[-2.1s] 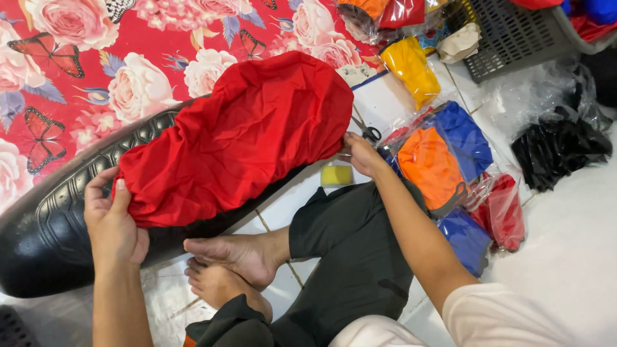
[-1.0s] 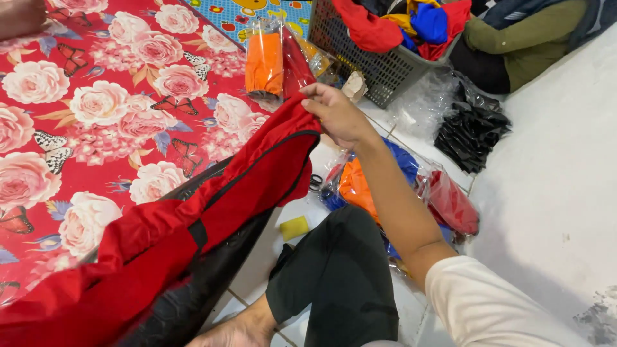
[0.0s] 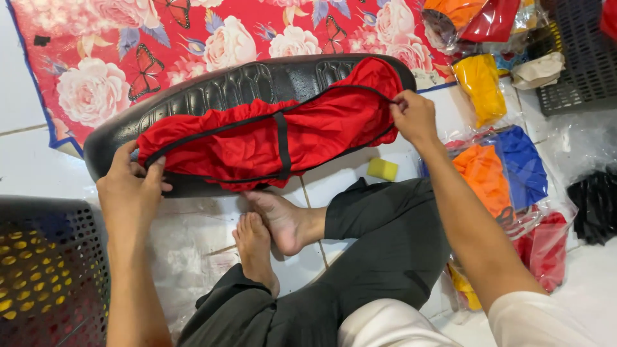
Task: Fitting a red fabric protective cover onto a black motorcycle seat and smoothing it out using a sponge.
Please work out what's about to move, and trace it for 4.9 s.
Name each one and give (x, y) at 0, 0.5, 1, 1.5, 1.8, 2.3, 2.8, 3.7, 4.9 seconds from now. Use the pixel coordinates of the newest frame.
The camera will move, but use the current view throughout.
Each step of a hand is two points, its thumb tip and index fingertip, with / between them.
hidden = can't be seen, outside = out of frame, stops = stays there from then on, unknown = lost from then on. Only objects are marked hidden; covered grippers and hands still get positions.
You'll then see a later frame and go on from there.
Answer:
red fabric seat cover: (275, 135) (280, 93) (286, 83) (269, 46) (272, 81) (270, 93) (265, 100) (258, 106) (234, 111)
left hand: (159, 164)/(148, 145) (109, 107)/(89, 105) (115, 153)/(118, 142) (39, 96)/(31, 82) (155, 156)/(141, 148) (174, 175)/(157, 171) (152, 183)/(170, 167) (154, 181)/(156, 171) (241, 132)/(234, 134)
right hand: (395, 106)/(396, 102) (475, 44)/(480, 37) (456, 76)/(452, 77) (496, 24)/(508, 6) (409, 94)/(411, 87) (395, 105)/(399, 97) (407, 106)/(400, 102) (391, 120)/(388, 115) (250, 150)/(258, 158)

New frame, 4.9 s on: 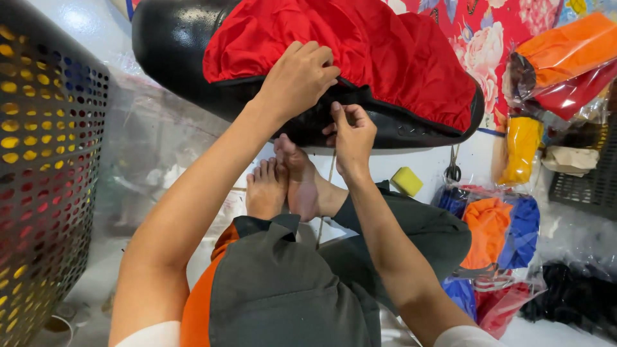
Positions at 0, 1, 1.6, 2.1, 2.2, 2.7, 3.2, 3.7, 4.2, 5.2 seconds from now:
red fabric seat cover: (342, 53) (340, 47) (337, 46) (333, 53) (332, 53) (334, 55) (330, 55) stops
left hand: (333, 78)/(327, 77) (344, 55)/(334, 62) (313, 69)/(338, 69) (315, 73)/(325, 75) (312, 73)/(322, 77) (309, 68)/(326, 67) (311, 75)/(325, 79) (311, 78)/(327, 86) (310, 82)/(334, 84) (316, 86)/(337, 85)
right hand: (335, 102)/(337, 114) (344, 89)/(335, 104) (342, 82)/(338, 98) (354, 94)/(345, 100) (352, 98)/(348, 98) (324, 108)/(340, 84) (330, 124)/(332, 87) (325, 114)/(335, 90) (335, 127)/(348, 93) (335, 120)/(340, 103)

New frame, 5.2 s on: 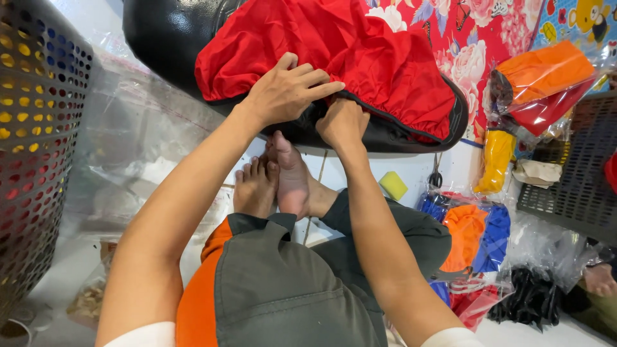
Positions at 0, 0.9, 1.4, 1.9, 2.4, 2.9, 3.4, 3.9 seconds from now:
red fabric seat cover: (326, 53) (330, 59) (322, 58) (322, 61) (320, 63) (319, 63) (312, 59) (314, 59)
left hand: (315, 85)/(336, 86) (328, 104)/(331, 94) (323, 87)/(322, 98) (319, 84)/(328, 87) (320, 98)/(316, 100) (319, 91)/(318, 97) (305, 77)/(316, 84) (308, 76)/(311, 88)
right hand: (330, 121)/(334, 105) (334, 134)/(335, 104) (340, 123)/(337, 111) (336, 111)/(333, 115) (339, 122)/(326, 111) (392, 136)/(395, 129) (411, 142)/(424, 128) (432, 139)/(427, 134)

